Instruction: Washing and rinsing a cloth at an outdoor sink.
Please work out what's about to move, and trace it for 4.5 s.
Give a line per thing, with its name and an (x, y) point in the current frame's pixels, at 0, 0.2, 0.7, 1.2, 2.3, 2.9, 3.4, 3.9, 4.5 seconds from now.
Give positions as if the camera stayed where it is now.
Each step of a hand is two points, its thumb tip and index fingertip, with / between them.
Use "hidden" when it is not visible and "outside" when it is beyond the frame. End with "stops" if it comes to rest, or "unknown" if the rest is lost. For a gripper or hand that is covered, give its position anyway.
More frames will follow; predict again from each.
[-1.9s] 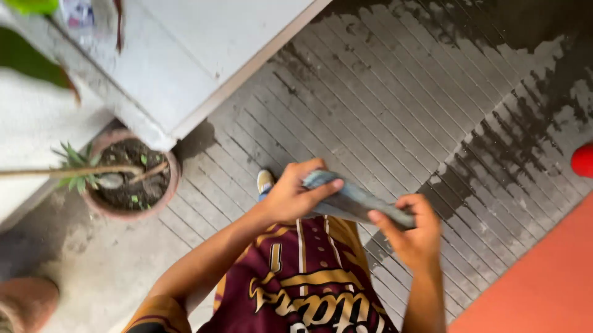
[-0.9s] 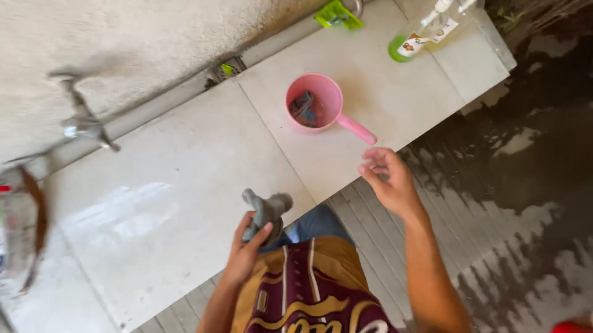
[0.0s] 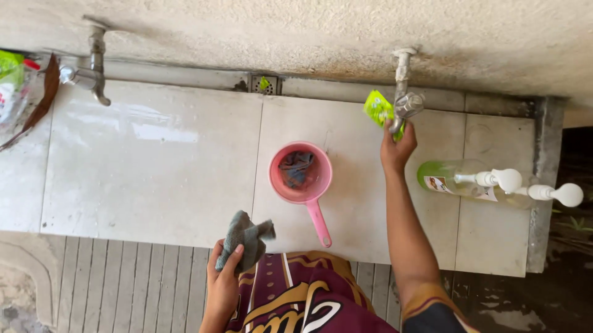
grey-blue cloth: (246, 240) (244, 225) (239, 236) (239, 238) (387, 159) (396, 159) (383, 154) (342, 159) (347, 160)
bright green detergent sachet: (383, 113) (380, 141) (349, 202) (291, 196) (334, 192) stops
pink plastic water dipper: (300, 172) (300, 172) (316, 183) (299, 160) (253, 168) stops
left hand: (238, 250)/(242, 243) (241, 242)/(243, 232) (239, 242)/(237, 237) (239, 241)/(223, 224) (380, 174)/(378, 139) (382, 155)/(386, 146) (367, 153)/(375, 143) (329, 155)/(335, 151) (344, 133)/(347, 139)
right hand: (389, 123)/(395, 121) (376, 161)/(379, 150) (345, 198)/(349, 196) (292, 193)/(294, 187) (433, 141)/(423, 140) (442, 136)/(446, 128) (443, 131)/(462, 119) (359, 109)/(361, 112) (344, 134)/(344, 130)

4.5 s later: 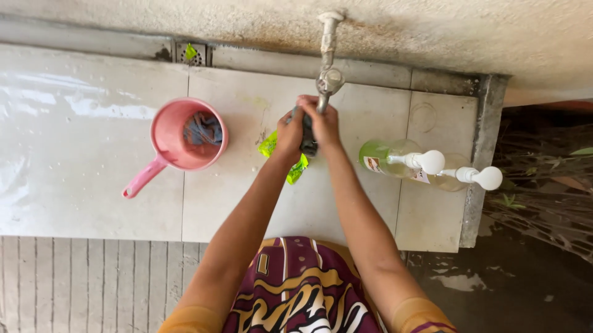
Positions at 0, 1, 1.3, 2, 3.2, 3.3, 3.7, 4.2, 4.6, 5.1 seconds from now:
grey-blue cloth: (307, 132) (297, 111) (301, 110) (296, 112) (278, 134) (285, 131) (305, 121) (295, 133) (351, 146) (357, 144)
left hand: (301, 103)/(305, 110) (301, 96)/(308, 110) (298, 96)/(306, 118) (302, 99)/(301, 102) (263, 112)/(262, 124) (280, 116)/(270, 117) (304, 96)/(306, 115) (289, 110)/(299, 120) (354, 121)/(357, 117) (355, 114)/(366, 118)
right hand: (300, 102)/(301, 99) (305, 94)/(299, 107) (305, 88)/(301, 101) (314, 108)/(306, 114) (297, 109)/(294, 102) (295, 109)/(290, 104) (312, 121)/(304, 121) (308, 149)/(301, 134) (429, 139)/(429, 123) (402, 130)/(407, 114)

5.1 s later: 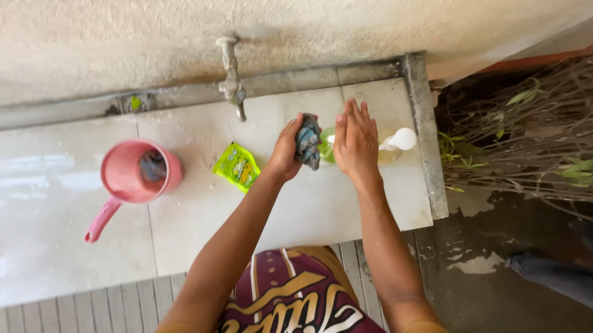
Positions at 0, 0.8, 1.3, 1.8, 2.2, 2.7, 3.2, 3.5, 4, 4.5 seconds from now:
grey-blue cloth: (309, 141) (307, 134) (262, 151) (260, 167) (214, 204) (131, 297) (43, 320) (52, 327) outside outside
left hand: (298, 112)/(312, 115) (296, 107)/(314, 111) (245, 129)/(261, 134) (245, 144)/(254, 153) (215, 199)/(215, 191) (102, 304)/(113, 298) outside/(52, 318) outside outside outside
right hand: (341, 118)/(346, 104) (336, 109)/(340, 97) (244, 107)/(229, 79) (248, 150)/(269, 119) (205, 213)/(216, 200) (143, 308)/(141, 294) (51, 300)/(77, 302) (56, 299)/(76, 293) outside outside

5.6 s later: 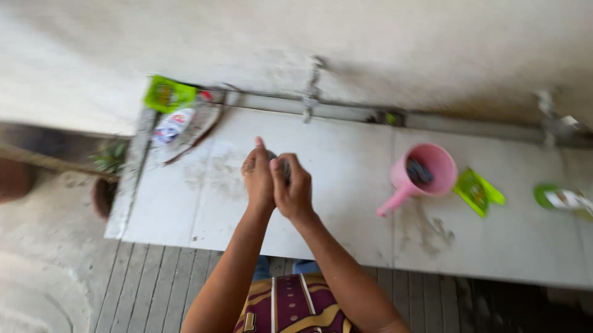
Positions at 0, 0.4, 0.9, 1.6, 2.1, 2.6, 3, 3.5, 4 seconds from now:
grey-blue cloth: (278, 168) (352, 170) (399, 191) (492, 260) outside outside (577, 294) (587, 253) outside
left hand: (260, 141)/(274, 163) (367, 163)/(358, 160) (400, 160)/(394, 179) (507, 252)/(496, 247) outside (566, 324)/(535, 325) outside/(585, 287) outside/(585, 223) outside
right hand: (272, 160)/(274, 171) (369, 163)/(361, 164) (404, 178)/(406, 183) (504, 265)/(512, 266) outside outside outside/(586, 300) outside outside

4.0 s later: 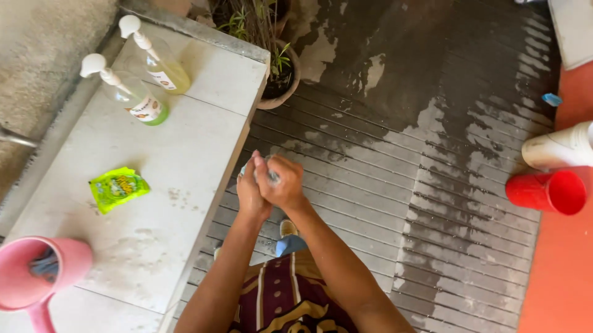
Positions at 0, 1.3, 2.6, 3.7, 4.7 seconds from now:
grey-blue cloth: (264, 174) (232, 162) (124, 192) (126, 217) (126, 246)
left hand: (253, 162)/(261, 153) (210, 136)/(227, 146) (120, 189)/(107, 184) (101, 205)/(122, 210) (109, 242)/(118, 246)
right hand: (257, 158)/(267, 179) (237, 153)/(245, 166) (126, 173)/(127, 187) (88, 207)/(125, 221) (143, 213)/(157, 204)

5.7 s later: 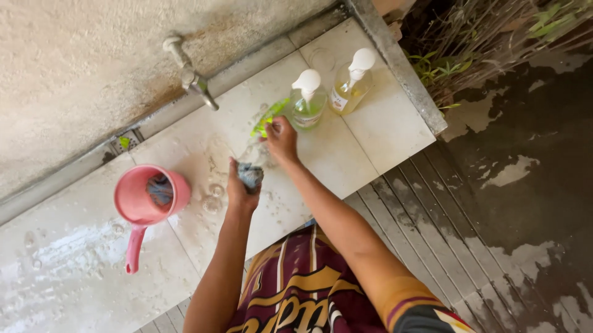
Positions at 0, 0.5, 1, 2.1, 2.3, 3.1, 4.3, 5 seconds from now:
grey-blue cloth: (249, 176) (231, 170) (236, 142) (241, 146) (241, 150) (243, 144) (244, 144) (239, 152)
bright green detergent sachet: (270, 117) (277, 74) stops
left hand: (229, 156)/(242, 162) (239, 164)/(228, 154) (218, 127)/(232, 135) (235, 131)/(241, 146) (239, 144)/(234, 137) (233, 148)/(231, 151) (225, 130)/(235, 139) (226, 142)/(241, 139)
right hand: (266, 124)/(269, 122) (233, 142)/(241, 143) (246, 130)/(245, 145) (238, 132)/(245, 138) (225, 148)/(240, 155) (254, 117)/(246, 114) (229, 131)/(239, 135) (237, 131)/(246, 138)

